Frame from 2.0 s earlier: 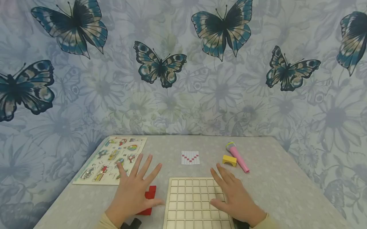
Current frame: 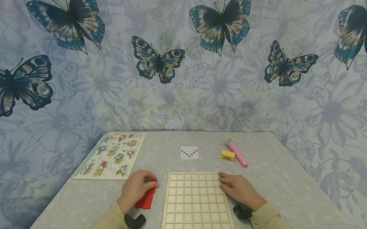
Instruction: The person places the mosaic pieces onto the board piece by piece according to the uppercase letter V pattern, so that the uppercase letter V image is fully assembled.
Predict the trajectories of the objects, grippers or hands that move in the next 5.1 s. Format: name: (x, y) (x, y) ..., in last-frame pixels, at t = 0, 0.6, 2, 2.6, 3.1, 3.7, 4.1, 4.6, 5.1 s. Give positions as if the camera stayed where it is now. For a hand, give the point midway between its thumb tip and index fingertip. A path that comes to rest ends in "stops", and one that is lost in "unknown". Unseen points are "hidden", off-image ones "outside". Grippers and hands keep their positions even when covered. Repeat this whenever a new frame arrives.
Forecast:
red square mosaic tile: (154, 181) (165, 183) (198, 216) stops
red square mosaic tile: (151, 190) (151, 190) (151, 190) (151, 190) (151, 190) (151, 190) (154, 189) (155, 188) (163, 188)
left hand: (153, 183) (162, 180) (194, 212) (196, 214) (193, 208) (148, 187) (149, 189) (150, 190) (157, 190)

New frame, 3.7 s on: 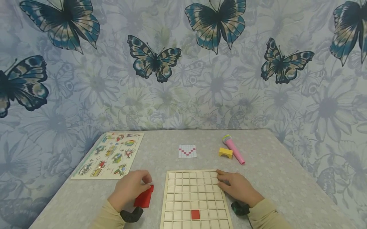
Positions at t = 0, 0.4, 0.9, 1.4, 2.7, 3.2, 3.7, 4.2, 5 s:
red square mosaic tile: (151, 189) (152, 188) (154, 187) (161, 186) (188, 206) stops
left hand: (146, 186) (147, 188) (148, 189) (155, 188) (182, 208) (184, 207) (186, 205) (185, 207) (158, 182)

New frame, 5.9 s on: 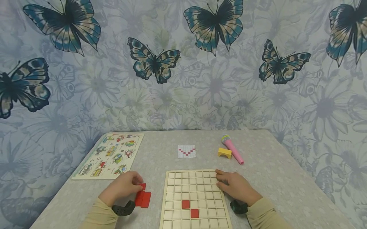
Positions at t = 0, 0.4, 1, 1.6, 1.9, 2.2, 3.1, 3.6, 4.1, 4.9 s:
red square mosaic tile: (142, 186) (143, 185) (144, 184) (153, 179) (161, 179) (171, 187) (178, 195) stops
left hand: (138, 186) (138, 186) (138, 183) (148, 177) (156, 177) (167, 184) (173, 193) (173, 194) (169, 184) (135, 189)

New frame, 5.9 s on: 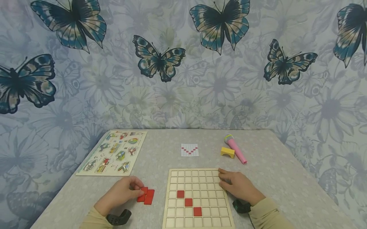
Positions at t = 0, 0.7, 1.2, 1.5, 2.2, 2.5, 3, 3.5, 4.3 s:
red square mosaic tile: (144, 190) (144, 190) (146, 185) (156, 186) (173, 185) stops
left hand: (139, 190) (139, 187) (141, 184) (150, 183) (168, 182) (168, 182) (169, 184) (170, 189) (137, 185)

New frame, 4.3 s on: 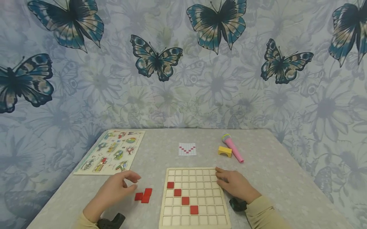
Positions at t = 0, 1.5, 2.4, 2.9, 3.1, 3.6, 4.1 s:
red square mosaic tile: (139, 197) (141, 190) (198, 193) (201, 201) stops
left hand: (134, 184) (137, 192) (192, 194) (196, 202) stops

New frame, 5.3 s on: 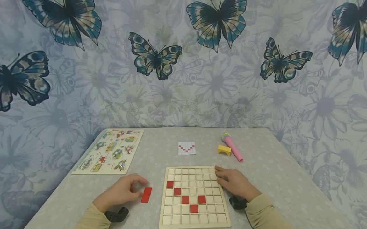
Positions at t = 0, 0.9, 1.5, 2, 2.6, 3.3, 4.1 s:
red square mosaic tile: (147, 191) (148, 189) (147, 189) (148, 188) (167, 187) (206, 191) (210, 191)
left hand: (141, 189) (143, 190) (142, 189) (142, 189) (162, 187) (200, 192) (204, 192)

